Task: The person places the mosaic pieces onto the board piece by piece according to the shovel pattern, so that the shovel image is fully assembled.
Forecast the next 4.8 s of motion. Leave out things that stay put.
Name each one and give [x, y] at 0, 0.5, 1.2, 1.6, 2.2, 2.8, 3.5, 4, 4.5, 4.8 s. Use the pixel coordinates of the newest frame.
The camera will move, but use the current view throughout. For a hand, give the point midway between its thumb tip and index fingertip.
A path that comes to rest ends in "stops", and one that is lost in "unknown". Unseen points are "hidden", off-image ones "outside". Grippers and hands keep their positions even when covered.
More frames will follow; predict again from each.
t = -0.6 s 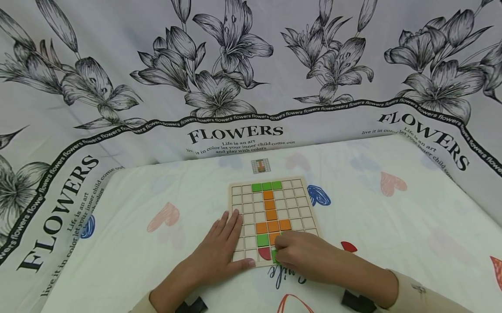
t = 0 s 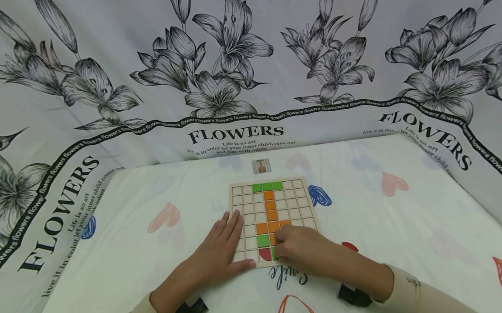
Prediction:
red quarter-circle mosaic piece: [350, 246] [350, 246] [349, 249] [340, 245] [339, 241] [337, 241] [331, 250] [322, 254] [316, 255] [307, 258]
right hand: [272, 263] [276, 281] [339, 258] [332, 250] [337, 237] [329, 246] [323, 256] [313, 262] [309, 263] [301, 265]

